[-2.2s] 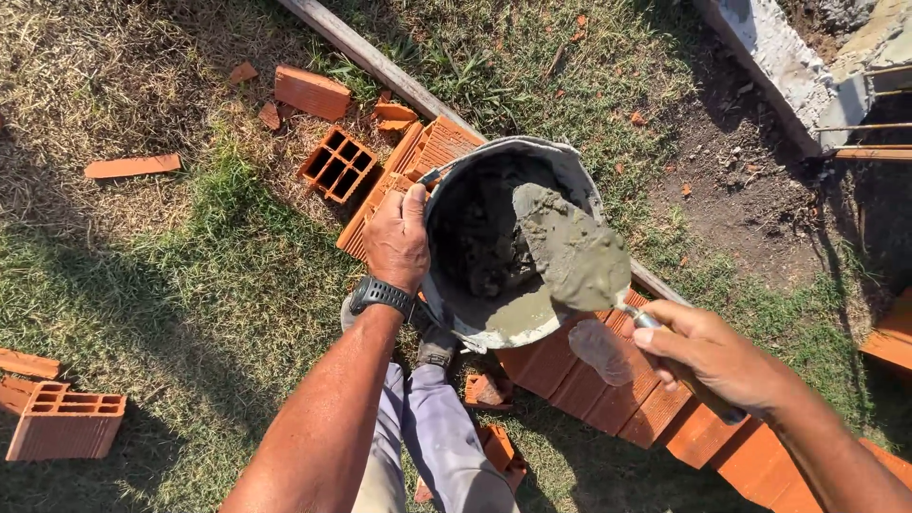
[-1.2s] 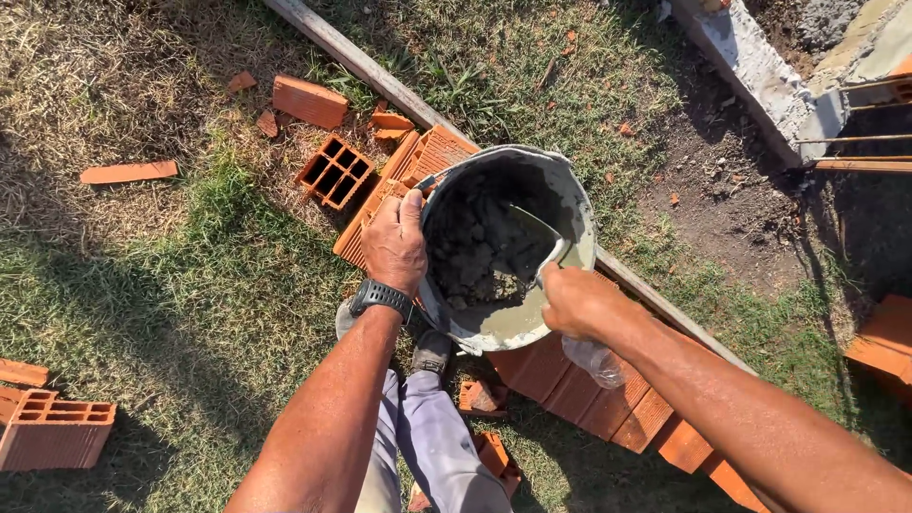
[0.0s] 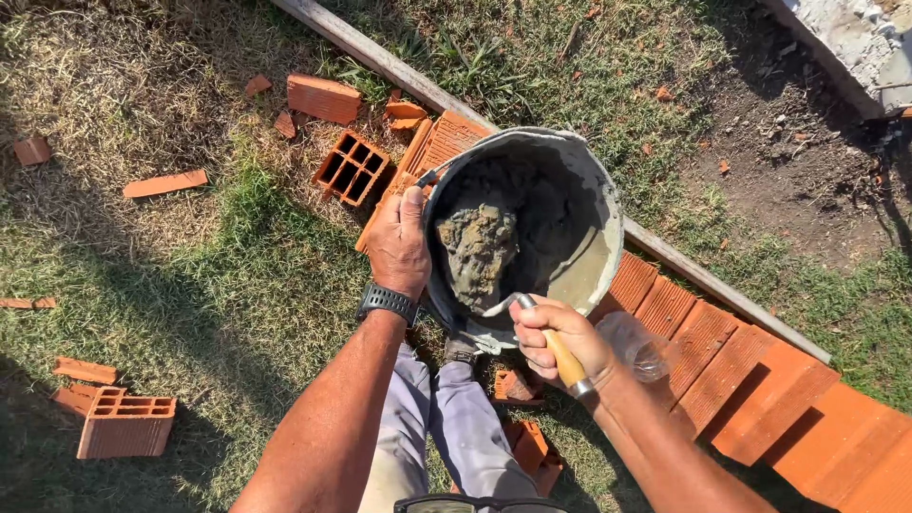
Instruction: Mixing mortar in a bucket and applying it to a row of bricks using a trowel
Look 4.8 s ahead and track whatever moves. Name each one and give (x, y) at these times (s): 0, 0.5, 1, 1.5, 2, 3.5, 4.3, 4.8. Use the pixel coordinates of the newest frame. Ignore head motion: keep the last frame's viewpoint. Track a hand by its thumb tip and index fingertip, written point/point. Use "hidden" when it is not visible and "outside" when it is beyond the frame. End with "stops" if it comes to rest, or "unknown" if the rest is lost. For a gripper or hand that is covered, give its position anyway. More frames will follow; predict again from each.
wooden-handled trowel: (487, 278) (600, 290) (548, 290) (492, 180) (582, 231) (587, 204) (526, 193) (521, 219)
right hand: (522, 315)/(514, 316) (660, 364)/(647, 361) (583, 368)/(577, 336) (570, 210)/(578, 205) (613, 289)/(625, 301) (645, 273)/(646, 245) (593, 201)/(613, 222) (586, 227)/(614, 243)

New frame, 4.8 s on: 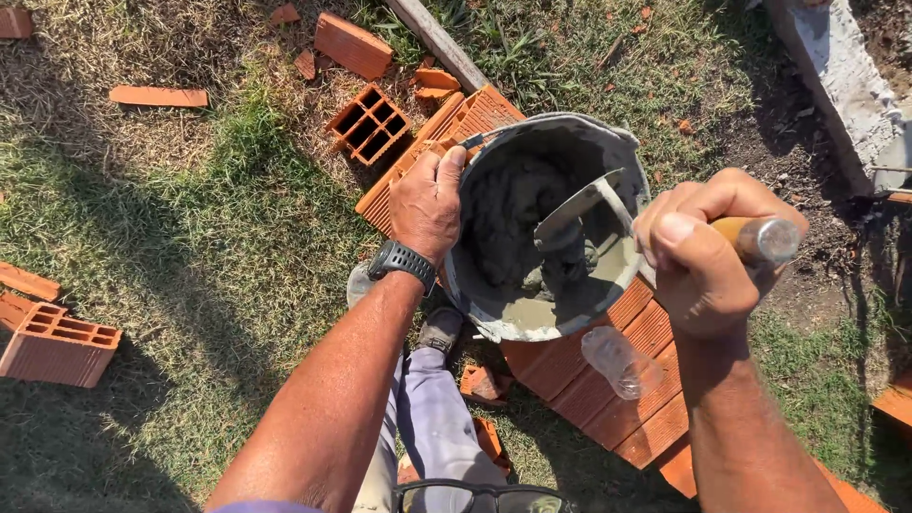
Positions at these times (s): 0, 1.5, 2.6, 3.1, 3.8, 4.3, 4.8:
wooden-handled trowel: (591, 202) (626, 221) (581, 192) (555, 165) (588, 244) (574, 234) (610, 256)
grey mortar bucket: (544, 228) (544, 229) (539, 228) (538, 230) (547, 230) (561, 226) (563, 231)
right hand: (667, 222)/(687, 246) (769, 282)/(774, 302) (661, 266)/(691, 290) (550, 186)/(568, 208) (669, 207)/(671, 228) (621, 233)/(624, 243) (668, 252)/(673, 264)

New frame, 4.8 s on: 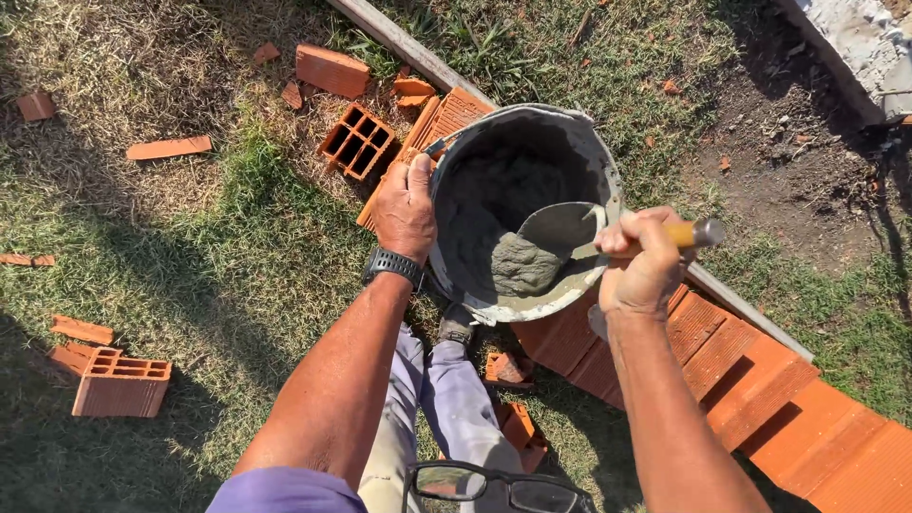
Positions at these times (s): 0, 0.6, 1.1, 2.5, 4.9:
wooden-handled trowel: (573, 229) (573, 253) (564, 261) (573, 214) (557, 235)
left hand: (422, 153)/(419, 184) (427, 150)/(424, 191) (416, 219)/(420, 228) outside/(304, 504) unknown
right hand: (624, 218)/(630, 227) (624, 257)/(633, 263) (618, 318)/(618, 310) (583, 293)/(606, 298) (576, 305)/(569, 286)

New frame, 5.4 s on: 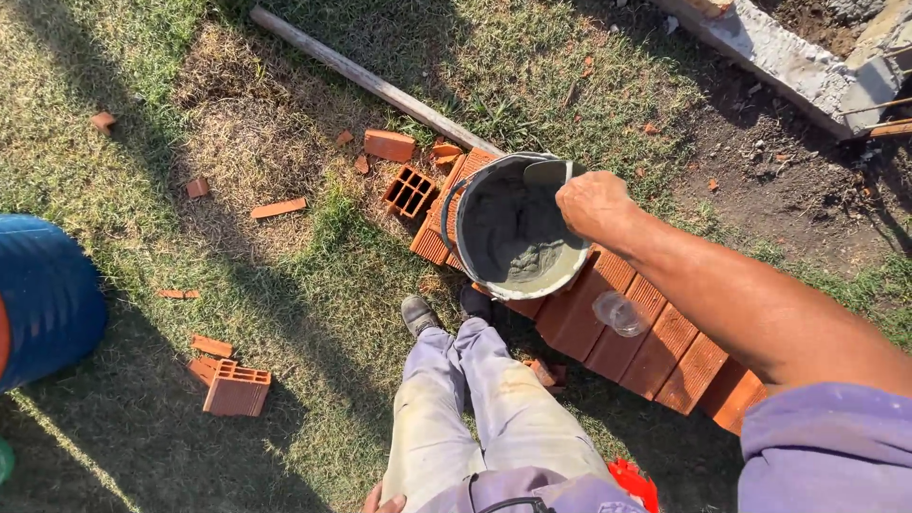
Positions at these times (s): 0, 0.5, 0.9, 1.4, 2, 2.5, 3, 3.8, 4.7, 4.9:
wooden-handled trowel: (553, 174) (535, 278) (530, 267) (562, 212) (512, 219) (528, 196) (518, 189) (531, 264) (515, 204) (516, 245)
right hand: (570, 197)/(576, 211) (547, 282)/(546, 290) (542, 283)/(540, 291) (572, 263)/(577, 251) (552, 262)/(545, 263) (566, 234)/(564, 241) (561, 228)/(558, 223) (581, 281)/(583, 281) (567, 235)/(561, 230) (558, 281)/(545, 263)

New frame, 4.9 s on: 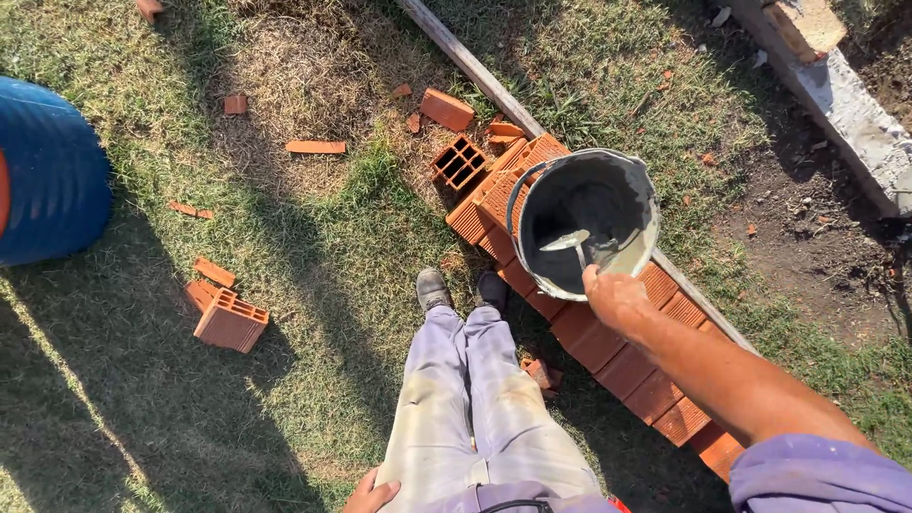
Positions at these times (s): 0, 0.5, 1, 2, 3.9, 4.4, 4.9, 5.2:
wooden-handled trowel: (570, 242) (626, 206) (618, 249) (559, 261) (399, 359) (348, 286) (372, 408) (322, 445)
grey mortar bucket: (587, 224) (587, 224) (587, 224) (587, 224) (355, 388) (345, 402) (335, 415) (336, 409)
left hand: (393, 480)/(387, 467) (395, 478)/(393, 466) (389, 478)/(387, 467) (390, 461)/(390, 461) (331, 434)/(344, 472) unknown
right hand: (606, 288)/(594, 267) (674, 238)/(682, 246) (616, 285)/(623, 278) (581, 275)/(569, 283) (438, 372)/(442, 353) (383, 282)/(387, 280) (384, 389)/(393, 375) (341, 433)/(349, 431)

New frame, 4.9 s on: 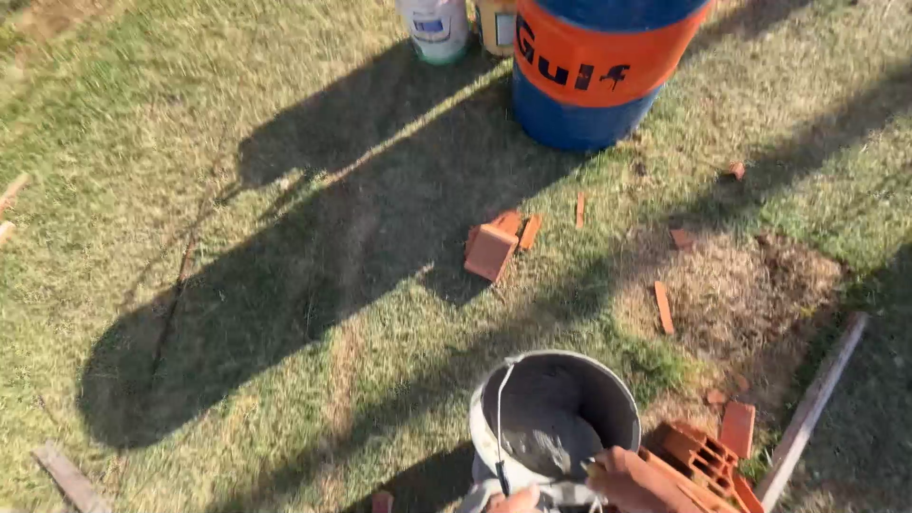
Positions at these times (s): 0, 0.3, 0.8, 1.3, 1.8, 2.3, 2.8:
wooden-handled trowel: (556, 456) (552, 435) (567, 414) (598, 451) (606, 474) (709, 470) (668, 416)
grey mortar bucket: (556, 427) (547, 418) (550, 413) (549, 428) (526, 442) (527, 424) (548, 405)
left hand: (530, 474)/outside (524, 489)/outside (531, 485)/outside (524, 483)/outside (494, 499)/outside (499, 474)/(486, 506) (525, 441)/(514, 472)
right hand: (587, 472)/(604, 480) (574, 457)/(587, 470) (594, 483)/(593, 471) (685, 499)/(668, 486) (661, 466)/(665, 471) outside (737, 456)/(750, 481)

